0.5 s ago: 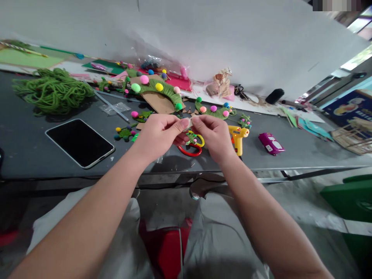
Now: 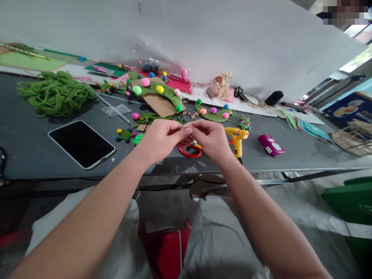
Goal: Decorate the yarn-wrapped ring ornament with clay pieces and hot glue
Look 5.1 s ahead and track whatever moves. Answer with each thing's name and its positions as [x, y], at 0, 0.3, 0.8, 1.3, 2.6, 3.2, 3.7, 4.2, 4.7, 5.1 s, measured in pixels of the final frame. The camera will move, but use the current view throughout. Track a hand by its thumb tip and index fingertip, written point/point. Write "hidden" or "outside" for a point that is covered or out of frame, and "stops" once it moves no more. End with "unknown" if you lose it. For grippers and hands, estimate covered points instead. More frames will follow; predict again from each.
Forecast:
bag of pink clay: hidden hidden hidden hidden [162, 128] [168, 130] [160, 130] [166, 130] [169, 135] hidden
left hand: [200, 130]/[193, 138] [195, 126]/[191, 136] [193, 125]/[188, 137] [194, 134]/[187, 138] [160, 128]/[160, 128] [167, 130]/[167, 130] [156, 130]/[157, 132] [168, 130]/[164, 125] [174, 124]/[176, 119] [188, 120]/[185, 125]
right hand: [184, 127]/[184, 130] [194, 120]/[194, 122] [194, 123]/[192, 125] [182, 131]/[182, 132] [174, 131]/[170, 131] [172, 132]/[171, 131] [190, 111]/[190, 118] [193, 94]/[194, 97] [202, 86]/[191, 95] [184, 126]/[184, 123]

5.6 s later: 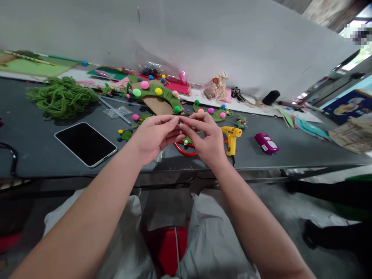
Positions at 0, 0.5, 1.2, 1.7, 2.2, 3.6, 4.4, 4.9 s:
pale green clay piece: [179, 122] [178, 134] [180, 131] [182, 132] [185, 132] [190, 130] [183, 131] [185, 131]
left hand: [185, 120]/[186, 122] [182, 133]/[181, 116] [178, 121]/[183, 124] [191, 136]/[184, 130] [189, 135]/[187, 127] [191, 141]/[185, 122] [193, 140]/[186, 120] [190, 138]/[184, 121]
right hand: [183, 126]/[176, 119] [181, 139]/[173, 127] [186, 133]/[185, 128] [184, 136]/[179, 137] [184, 134]/[182, 127] [194, 125]/[193, 123] [184, 133]/[183, 132] [188, 131]/[186, 128]

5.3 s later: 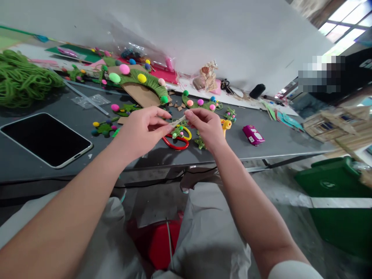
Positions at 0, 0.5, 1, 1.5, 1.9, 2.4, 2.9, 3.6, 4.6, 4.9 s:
pale green clay piece: [178, 121] [178, 120] [178, 120] [177, 124] [173, 124] [173, 124] [178, 124] [179, 121] [173, 135] [171, 140]
left hand: [177, 129]/[173, 121] [176, 126]/[170, 116] [177, 125]/[171, 115] [179, 128]/[172, 119] [183, 131]/[174, 117] [182, 131]/[175, 115] [183, 134]/[177, 115] [184, 126]/[177, 119] [169, 123]/[172, 121] [169, 138]/[170, 128]
right hand: [183, 113]/[183, 116] [183, 113]/[182, 117] [182, 112]/[181, 118] [177, 119]/[179, 121] [173, 124]/[173, 122] [174, 122]/[174, 121] [174, 124]/[173, 121] [173, 123]/[180, 122] [169, 130]/[167, 127] [167, 147]/[165, 134]

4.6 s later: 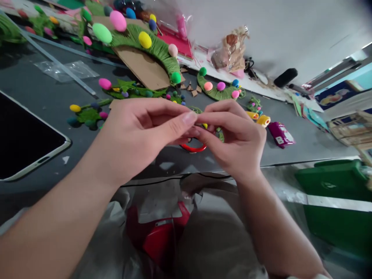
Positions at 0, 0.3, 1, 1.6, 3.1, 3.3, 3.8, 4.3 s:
pale green clay piece: [200, 139] [196, 146] [191, 155] [200, 135] [203, 134] [205, 138] [204, 141] [200, 141]
left hand: [196, 118]/[200, 115] [191, 143]/[193, 125] [190, 165]/[198, 148] [187, 147]/[190, 130] [195, 140]/[194, 120] [202, 150]/[202, 121] [194, 138]/[195, 123] [203, 149]/[199, 120]
right hand: [193, 129]/[191, 123] [187, 156]/[186, 135] [181, 160]/[197, 155] [202, 139]/[201, 134] [208, 134]/[207, 131] [202, 145]/[201, 129] [203, 144]/[204, 143] [197, 149]/[193, 134]

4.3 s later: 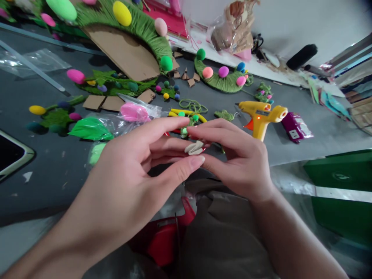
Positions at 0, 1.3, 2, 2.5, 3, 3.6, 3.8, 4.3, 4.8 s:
pale green clay piece: [195, 147] [189, 154] [199, 135] [203, 133] [205, 136] [204, 135] [200, 148] [203, 134] [199, 146]
left hand: [199, 158]/[193, 119] [197, 158]/[201, 133] [189, 145]/[183, 117] [177, 138]/[176, 120] [173, 139]/[180, 129] [174, 145]/[181, 130] [173, 145]/[182, 131] [178, 144]/[183, 131] [178, 143]/[183, 132]
right hand: [192, 156]/[184, 138] [190, 160]/[190, 140] [202, 141]/[194, 141] [208, 135]/[198, 133] [204, 137]/[196, 135] [199, 142]/[196, 131] [194, 150]/[194, 145] [198, 144]/[193, 131] [195, 147]/[191, 144]

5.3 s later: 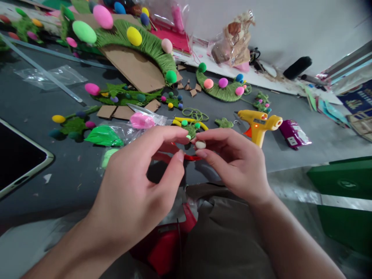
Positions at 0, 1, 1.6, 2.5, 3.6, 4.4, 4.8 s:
pale green clay piece: [201, 145] hidden [200, 154] [196, 154] [196, 155] [196, 154] [198, 156]
left hand: [186, 153]/[188, 136] [201, 160]/[194, 142] [194, 153]/[189, 140] [199, 158]/[191, 147] [197, 154]/[191, 144] [198, 158]/[193, 143] [201, 156]/[194, 144]
right hand: [195, 155]/[198, 140] [197, 162]/[191, 163] [198, 159]/[202, 160] [200, 158]/[190, 152] [199, 159]/[196, 154] [197, 162]/[197, 160] [197, 161]/[193, 153]

